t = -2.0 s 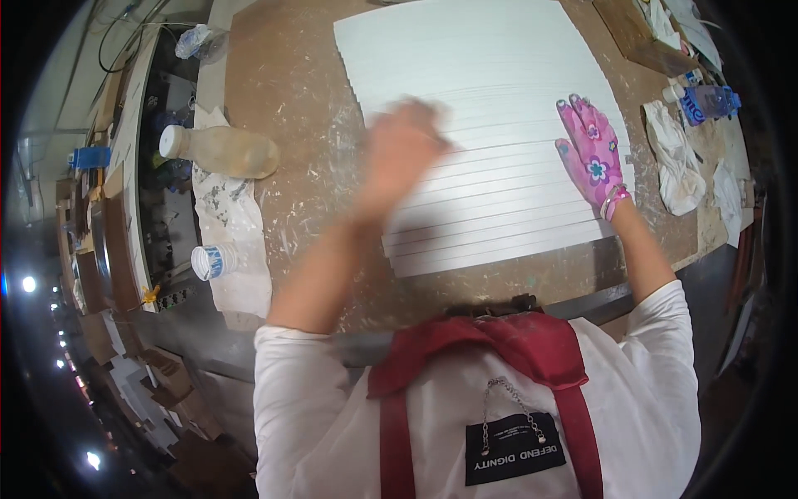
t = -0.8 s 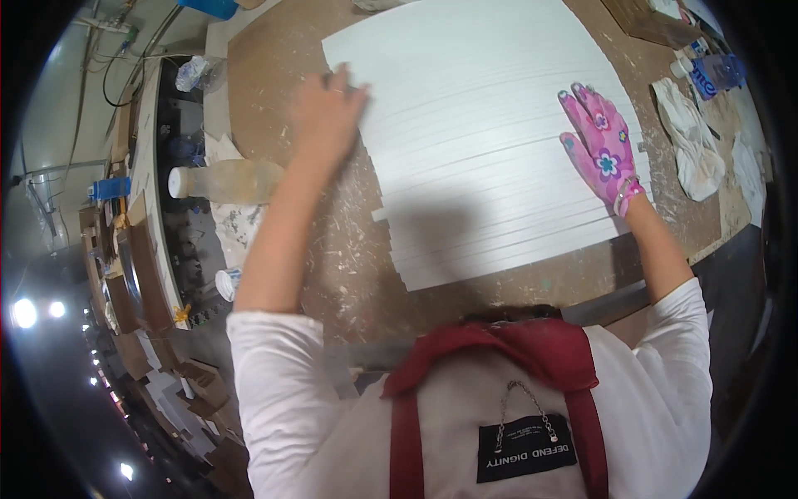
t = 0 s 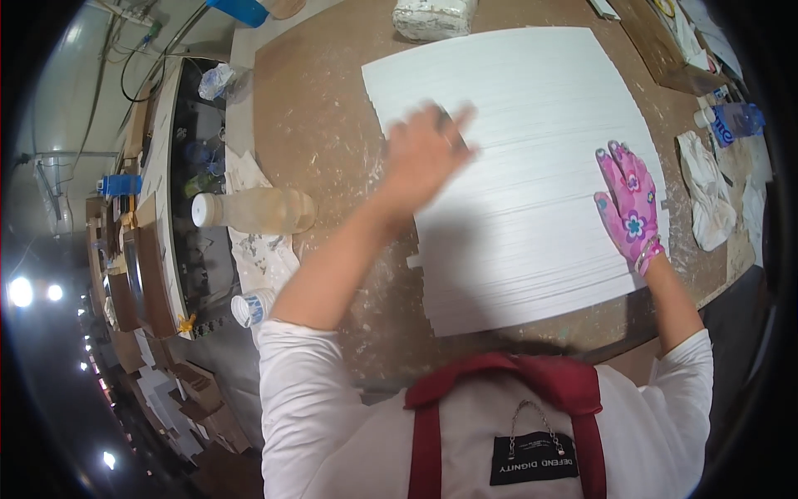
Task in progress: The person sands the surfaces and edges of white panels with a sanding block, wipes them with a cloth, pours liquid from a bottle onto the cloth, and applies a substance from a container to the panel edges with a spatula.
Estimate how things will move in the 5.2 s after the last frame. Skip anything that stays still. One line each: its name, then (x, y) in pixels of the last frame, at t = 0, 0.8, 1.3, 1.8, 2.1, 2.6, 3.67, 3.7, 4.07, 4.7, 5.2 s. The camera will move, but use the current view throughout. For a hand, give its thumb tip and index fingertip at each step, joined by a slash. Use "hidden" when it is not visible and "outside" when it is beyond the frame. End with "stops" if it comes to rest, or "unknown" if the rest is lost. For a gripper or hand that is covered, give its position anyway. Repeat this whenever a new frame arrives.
dark sanding block: (430, 135) (367, 93) (393, 76) (351, 65) (339, 64) (328, 63) (344, 68) (351, 71) (354, 70) (464, 202) (486, 228)
left hand: (433, 115)/(417, 81) (384, 88)/(359, 72) (412, 79)/(390, 59) (379, 56)/(361, 43) (368, 59)/(351, 47) (355, 47)/(331, 43) (388, 78)/(371, 59) (392, 83)/(376, 62) (390, 78)/(373, 57) (489, 194)/(484, 173) (493, 202)/(495, 184)
right hand: (604, 192)/(604, 154) (606, 195)/(604, 152) (509, 42)/(514, 22) stops

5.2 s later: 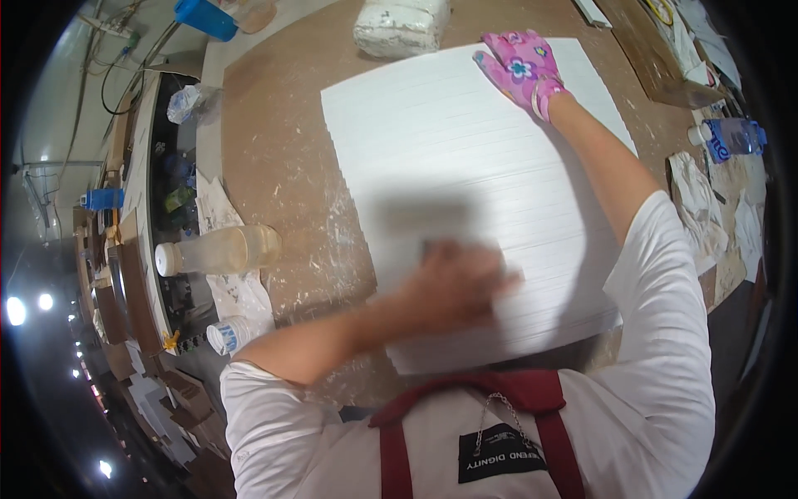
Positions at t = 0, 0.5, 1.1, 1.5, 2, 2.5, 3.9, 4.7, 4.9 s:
stack of white panels: (474, 200) (474, 200) (474, 200) (474, 200) (474, 200) (474, 200) (500, 198) (501, 178) (485, 165)
dark sanding block: (455, 262) (484, 280) (375, 208) (416, 229) (494, 269) (384, 266) (360, 262) (542, 357) (581, 299)
left hand: (463, 235)/(466, 216) (507, 288)/(506, 247) (422, 228)/(411, 190) (463, 251)/(457, 207) (495, 228)/(481, 187) (411, 261)/(392, 218) (376, 268)/(368, 235) (430, 336)/(404, 289) (392, 303)/(352, 278)
right hand: (483, 56)/(494, 39) (572, 197)/(569, 152) (581, 215)/(580, 177) (579, 217)/(579, 177) (580, 211)/(582, 172) (579, 207)/(580, 169) (553, 330)/(542, 289) (560, 350)/(556, 319) (575, 317)/(586, 273)

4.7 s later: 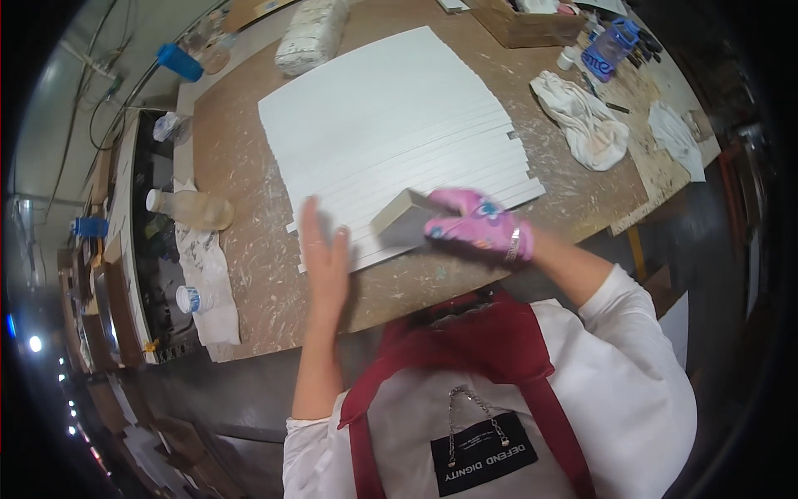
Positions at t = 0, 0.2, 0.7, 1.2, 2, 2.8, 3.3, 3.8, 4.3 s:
stack of white panels: (393, 143) (389, 144) (372, 150) (362, 140) (368, 141) (386, 147) stops
dark sanding block: (405, 218) (433, 175) (418, 138) (267, 189) (266, 203) (522, 96) (526, 69) (541, 74) (541, 74)
left hand: (324, 233)/(308, 210) (312, 241)/(282, 228) (394, 225)/(375, 191) (441, 214)/(416, 177) (443, 212)/(427, 179) (344, 209)/(318, 179) (315, 261)/(293, 246) (285, 253)/(279, 246) (271, 116)/(255, 105)
right hand: (429, 218)/(430, 207) (453, 207)/(443, 164) (432, 160)/(412, 119) (287, 198)/(270, 189) (286, 213)/(264, 209) (513, 86)/(518, 75) (527, 75)/(537, 50) (516, 164)/(520, 131) (409, 49)/(406, 26)

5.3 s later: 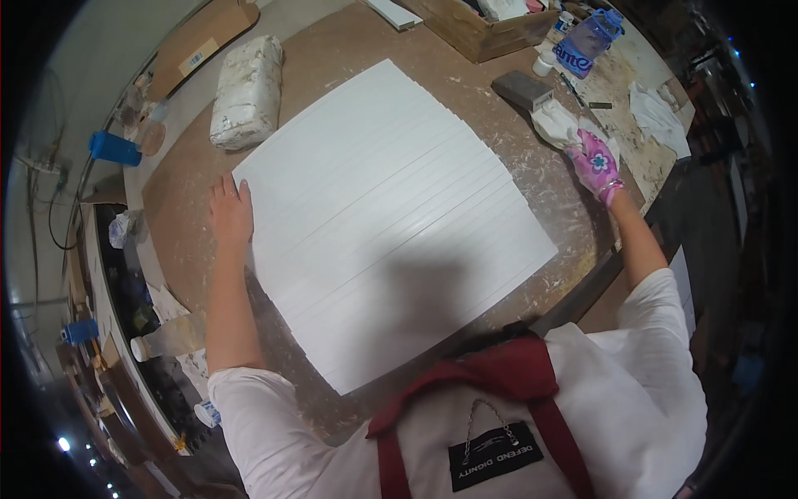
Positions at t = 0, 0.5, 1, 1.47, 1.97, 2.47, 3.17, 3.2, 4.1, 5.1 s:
stack of white panels: (380, 225) (380, 225) (380, 225) (380, 225) (380, 225) (380, 225) (380, 225) (380, 225) (380, 225) (356, 218)
white wiping cloth: (564, 128) (296, 156) (459, 48) (291, 136) (259, 211) (307, 288) (519, 167) (525, 170) (561, 161) (540, 123)
left hand: (242, 186)/(226, 175) (248, 189)/(235, 175) (252, 182)/(233, 162) (311, 175)/(287, 143) (294, 241)/(270, 218) (338, 291)/(291, 251) (379, 362)/(335, 333) unknown
right hand: (568, 151)/(575, 132) (287, 223)/(266, 192) (444, 61)/(424, 48) (362, 158)/(353, 120) (370, 162)/(363, 128) (350, 211)/(336, 198) (481, 188)/(482, 151) (496, 177)/(492, 143) (578, 185)/(567, 159) (345, 114)/(343, 85)

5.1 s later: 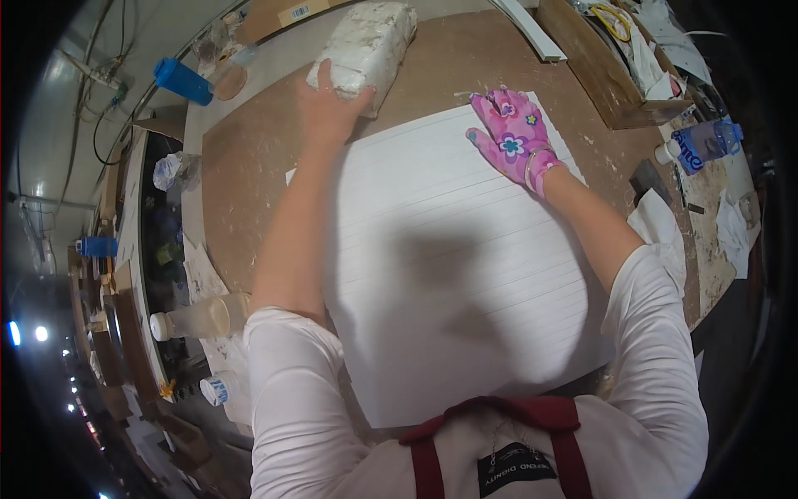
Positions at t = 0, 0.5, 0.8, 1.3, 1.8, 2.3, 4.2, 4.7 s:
stack of white panels: (455, 256) (454, 248) (454, 248) (452, 275) (450, 231) (462, 232) (455, 229) (453, 233)
left hand: (373, 90)/(324, 62) (397, 67)/(341, 47) (375, 86)/(328, 59) (479, 408)/(485, 365) (457, 370)/(470, 333) (336, 133)/(313, 118) (345, 181)/(326, 162) (345, 169)/(310, 142)
right hand: (474, 133)/(479, 98) (476, 131)/(483, 97) (472, 131)/(481, 98) (474, 126)/(485, 95) (468, 105)/(475, 74) (484, 105)/(496, 74) (547, 118)/(552, 104) (524, 106)/(543, 78)

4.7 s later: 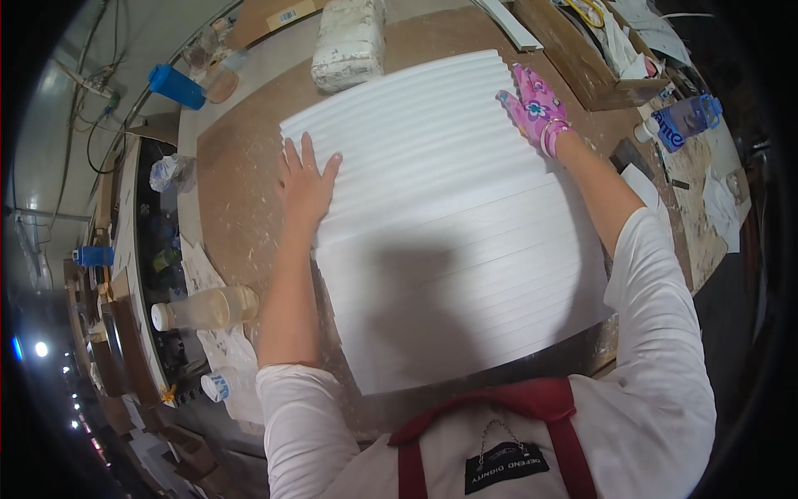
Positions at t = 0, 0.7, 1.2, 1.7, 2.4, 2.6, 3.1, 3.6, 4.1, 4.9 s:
stack of white panels: (443, 218) (443, 219) (444, 218) (448, 232) (453, 239) (451, 227) (465, 269) (460, 267) (458, 277) (449, 252)
left hand: (337, 161)/(304, 136) (362, 250)/(341, 229) (341, 235)/(318, 220) (337, 228)/(298, 207) (375, 345)/(357, 325) (375, 355)/(355, 331) (339, 355)/(311, 333) (376, 403)/(361, 386) (389, 389)/(367, 367) (281, 331)/(288, 300)
right hand: (504, 95)/(521, 68) (558, 164)/(566, 149) (552, 164)/(558, 143) (552, 160)/(558, 135) (586, 260)/(590, 243) (587, 275)/(596, 249) (609, 269)/(617, 236) (599, 322)/(604, 306) (599, 306)/(609, 284) (616, 234)/(610, 203)

